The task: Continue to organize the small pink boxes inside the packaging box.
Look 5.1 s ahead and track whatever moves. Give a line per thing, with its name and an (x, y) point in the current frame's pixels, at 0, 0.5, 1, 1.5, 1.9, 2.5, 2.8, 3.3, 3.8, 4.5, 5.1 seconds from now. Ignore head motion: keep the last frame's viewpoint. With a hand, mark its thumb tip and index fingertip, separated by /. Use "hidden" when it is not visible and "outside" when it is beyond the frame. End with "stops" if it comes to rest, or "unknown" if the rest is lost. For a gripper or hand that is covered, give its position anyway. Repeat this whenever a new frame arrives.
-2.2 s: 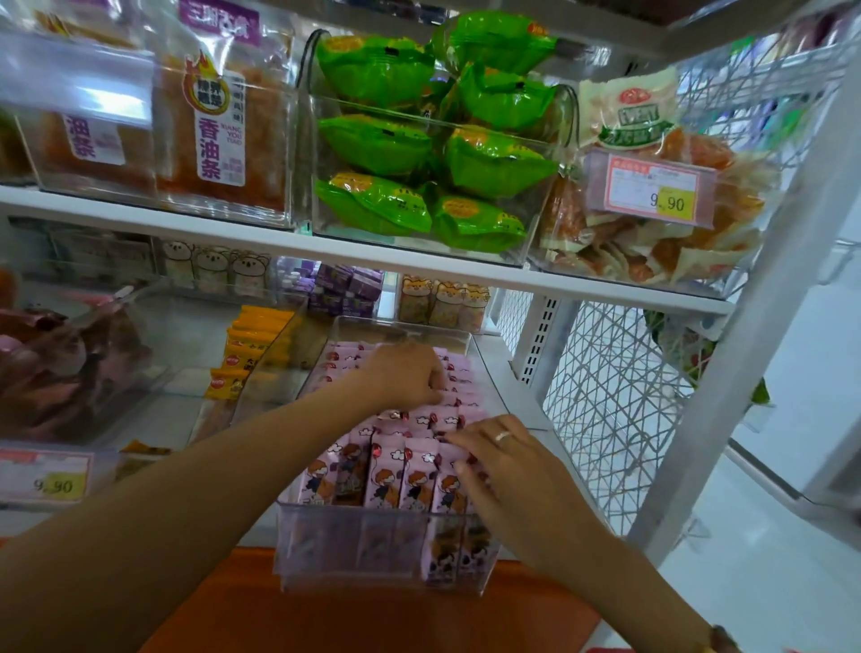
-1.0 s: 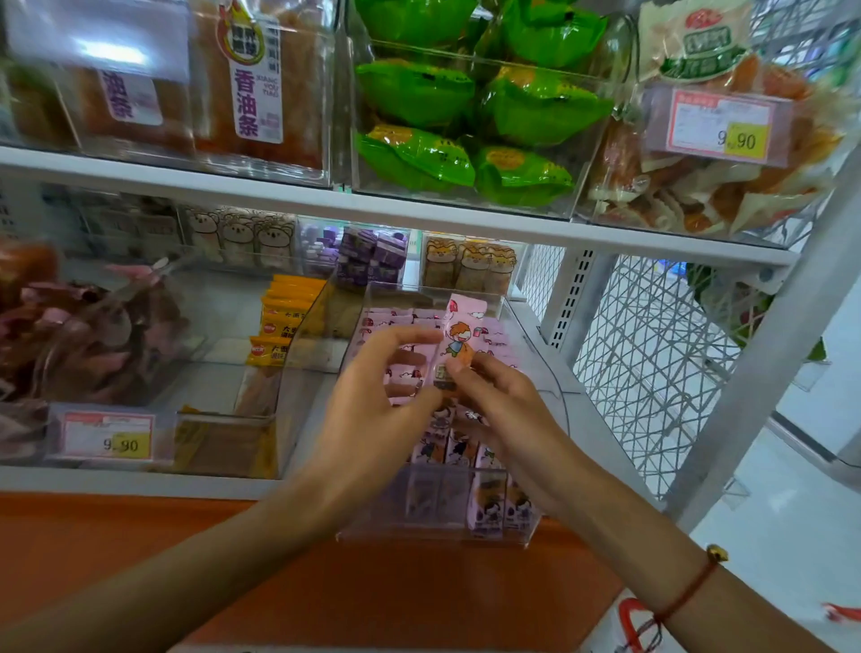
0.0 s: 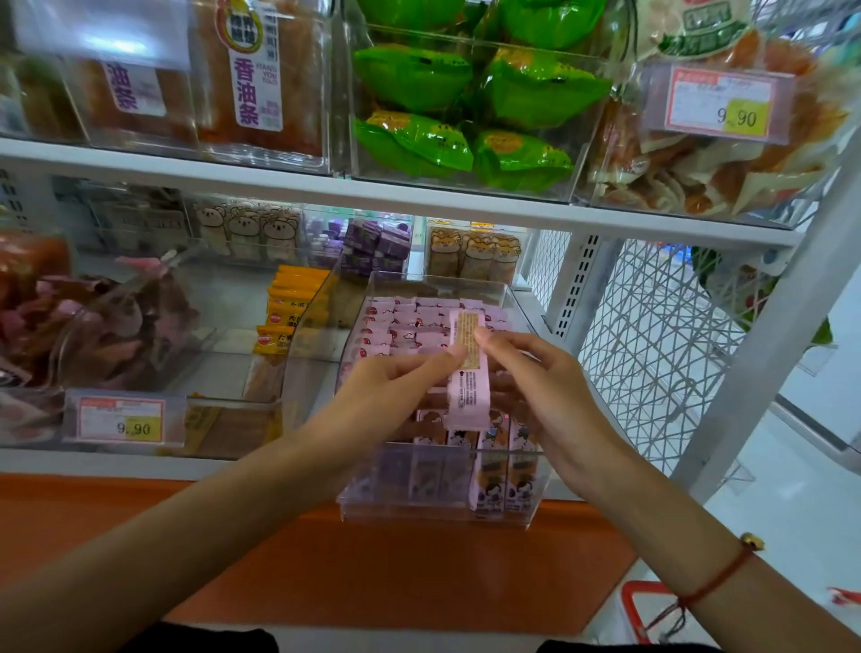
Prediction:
pink cartoon snack pack: (468, 369) (459, 332) (452, 325) (477, 331) (470, 325) (568, 298) (575, 300) (501, 312) (482, 344) hidden hidden
pink cartoon snack pack: hidden hidden hidden hidden hidden hidden hidden hidden hidden (487, 354) (499, 335)
left hand: (466, 353)/(480, 374) (448, 360)/(466, 315) (452, 350)/(451, 302) (460, 341)/(471, 336) (452, 354)/(453, 298) (455, 338)/(465, 301) (482, 350)/(479, 350) (494, 373)/(494, 366) (486, 377)/(493, 368) (484, 384)/(497, 359) (488, 350)/(474, 314)
right hand: (477, 331)/(471, 335) (461, 343)/(473, 299) (460, 339)/(478, 299) (505, 309)/(492, 302) (495, 352)/(494, 310) (573, 302)/(596, 283) (578, 304)/(625, 273) (506, 308)/(504, 268) (480, 347)/(466, 341) (485, 339)/(487, 339) (536, 301)/(534, 310)

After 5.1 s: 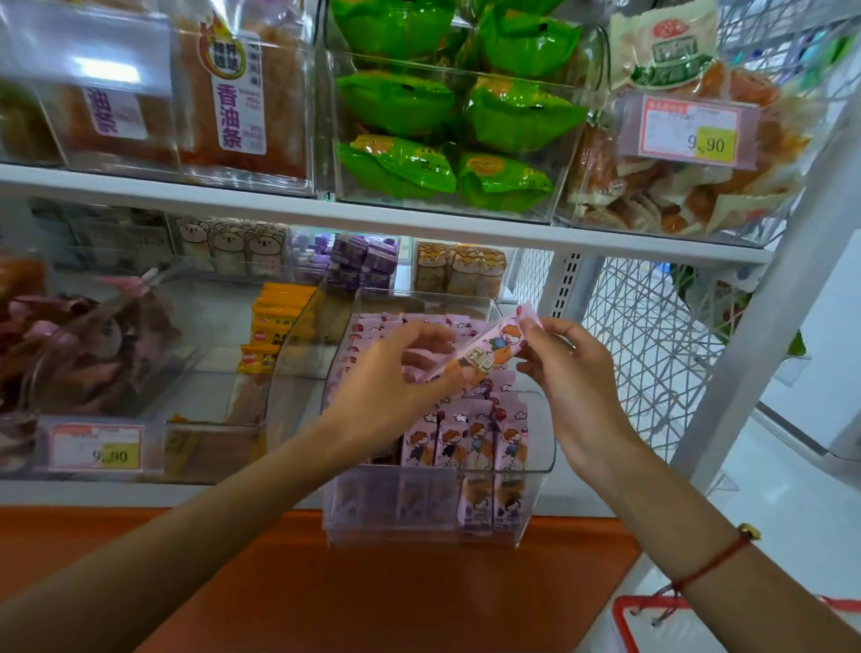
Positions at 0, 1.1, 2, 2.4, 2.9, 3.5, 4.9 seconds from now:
pink cartoon snack pack: (484, 353) (483, 353) (455, 349) (461, 339) (478, 334) (543, 322) hidden
left hand: (473, 369)/(460, 332) (477, 359)/(490, 375) (453, 371)/(464, 334) (462, 359)/(459, 306) (466, 354)/(446, 324) (498, 403)/(476, 358) (470, 419)/(483, 393)
right hand: (520, 319)/(518, 327) (493, 326)/(488, 310) (460, 376)/(463, 323) (484, 314)/(480, 319) (502, 325)/(500, 296) (552, 315)/(594, 294) (456, 391)/(452, 379)

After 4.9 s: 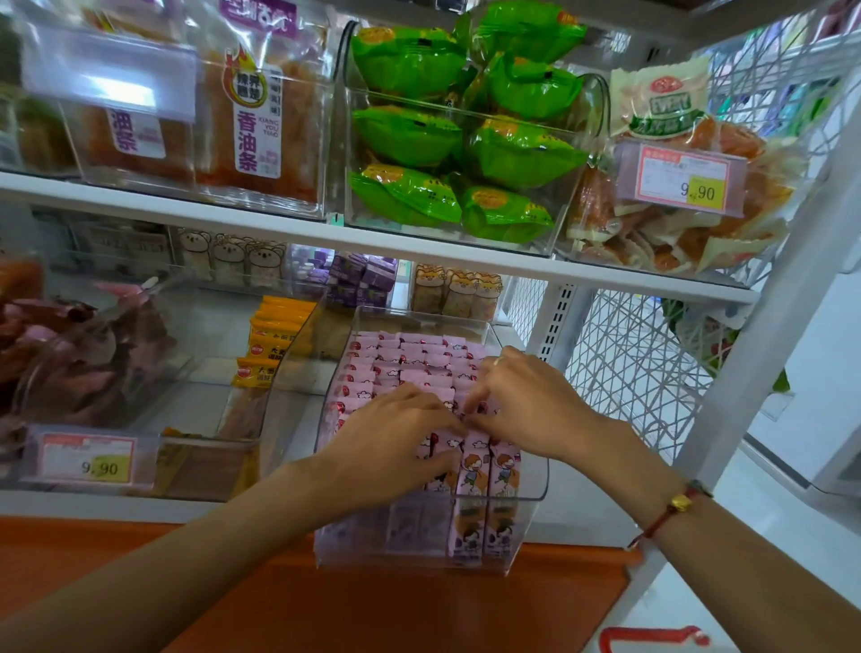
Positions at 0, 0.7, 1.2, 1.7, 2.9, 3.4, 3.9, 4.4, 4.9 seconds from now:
pink cartoon snack pack: hidden (495, 351) (472, 364) (481, 371) (478, 367) (479, 358) (480, 367) (537, 359) (477, 404)
left hand: (465, 443)/(477, 417) (444, 349)/(426, 346) (460, 394)/(446, 347) (490, 411)/(460, 348) (473, 387)/(473, 346) (480, 383)/(467, 337) (488, 387)/(473, 339) (469, 421)/(468, 385) (460, 449)/(471, 414)
right hand: (451, 415)/(448, 402) (548, 332)/(534, 339) (533, 344)/(517, 351) (484, 354)/(494, 346) (480, 392)/(485, 341) (492, 364)/(495, 336) (487, 367)/(507, 349) (558, 339)/(582, 332) (480, 401)/(485, 385)

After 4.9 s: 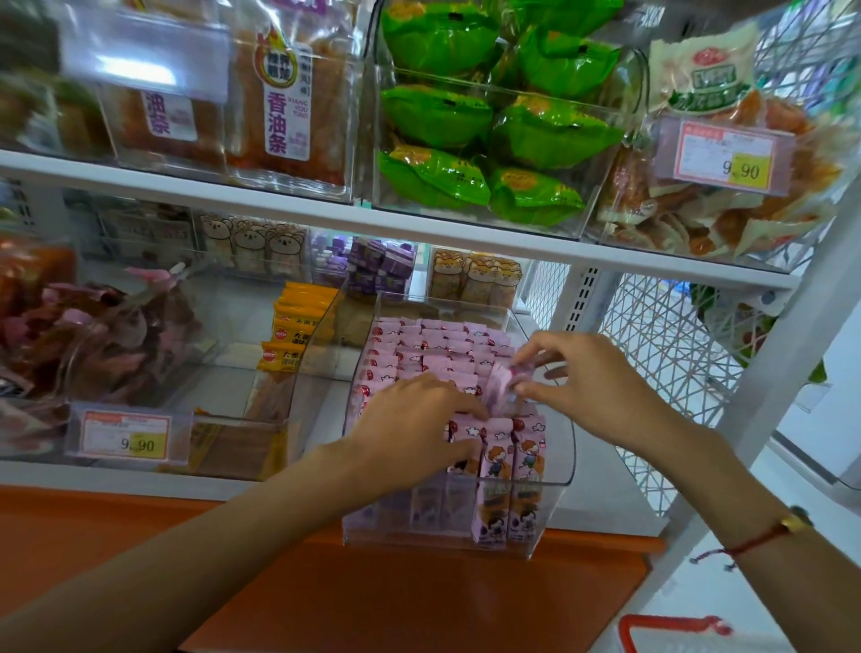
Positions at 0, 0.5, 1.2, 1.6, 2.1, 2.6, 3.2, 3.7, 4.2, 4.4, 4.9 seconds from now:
pink cartoon snack pack: (495, 482) (495, 482) (535, 372) (524, 373) (508, 368) (507, 375) (503, 358) (511, 383) (529, 371) (547, 377) (495, 458)
left hand: (485, 434)/(496, 399) (475, 418)/(487, 386) (501, 365)/(499, 347) (504, 391)/(499, 366) (510, 397)/(498, 339) (492, 364)/(516, 389) (485, 376)/(500, 337) (505, 364)/(519, 397) (489, 371)/(513, 372) (484, 435)/(495, 398) (470, 425)/(479, 397)
right hand: (505, 387)/(510, 370) (492, 382)/(478, 374) (555, 323)/(554, 324) (547, 337)/(541, 335) (517, 352)/(534, 334) (516, 346)/(517, 333) (497, 386)/(521, 340) (522, 344)/(525, 326) (552, 336)/(546, 312) (547, 347)/(576, 318) (463, 418)/(495, 402)

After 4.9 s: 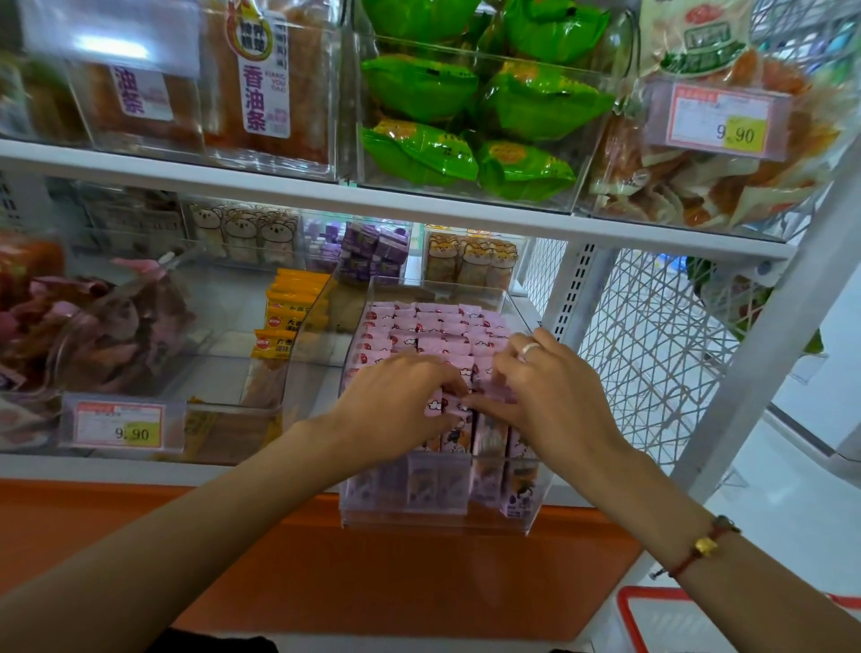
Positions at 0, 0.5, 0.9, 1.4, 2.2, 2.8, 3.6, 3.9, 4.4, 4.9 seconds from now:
pink cartoon snack pack: (491, 438) (491, 464) stops
pink cartoon snack pack: hidden hidden hidden hidden (465, 306) (485, 341) (487, 339) (491, 366) (481, 340) (462, 327)
left hand: (465, 405)/(474, 377) (521, 446)/(512, 367) (515, 441)/(506, 380) (491, 309)/(491, 304) (433, 270)/(438, 273) (496, 391)/(475, 326) (486, 342)/(505, 328) (482, 348)/(498, 381) (475, 364)/(494, 309) (467, 319)/(421, 294)
right hand: (458, 398)/(490, 382) (534, 399)/(535, 349) (538, 397)/(540, 351) (541, 361)/(547, 357) (531, 327)/(538, 301) (468, 329)/(475, 333) (490, 326)/(491, 304) (492, 325)/(487, 341) (479, 365)/(494, 313) (484, 356)/(499, 315)

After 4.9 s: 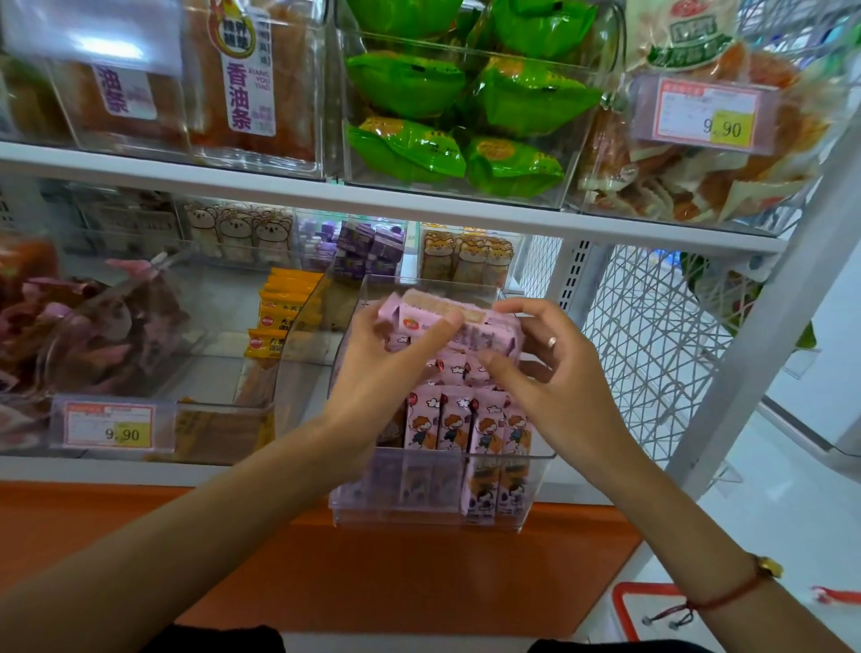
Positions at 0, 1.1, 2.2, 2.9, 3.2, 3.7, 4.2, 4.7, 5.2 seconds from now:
pink cartoon snack pack: (451, 324) (478, 307) hidden hidden hidden hidden hidden hidden hidden
pink cartoon snack pack: hidden hidden (490, 300) (474, 333) (474, 332) (480, 326) (484, 351) (472, 321) (454, 319)
left hand: (455, 316)/(411, 292) (479, 312)/(481, 287) (490, 274)/(488, 284) (423, 286)/(435, 269) (484, 375)/(472, 316) (492, 366)/(500, 312) (478, 334)/(484, 354) (463, 352)/(471, 304) (459, 320)/(417, 253)
right hand: (473, 354)/(486, 312) (530, 361)/(534, 338) (541, 373)/(531, 349) (475, 329)/(461, 313) (472, 338)/(459, 325) (476, 331)/(494, 312) (501, 319)/(493, 305) (474, 345)/(493, 313) (476, 352)/(493, 306)

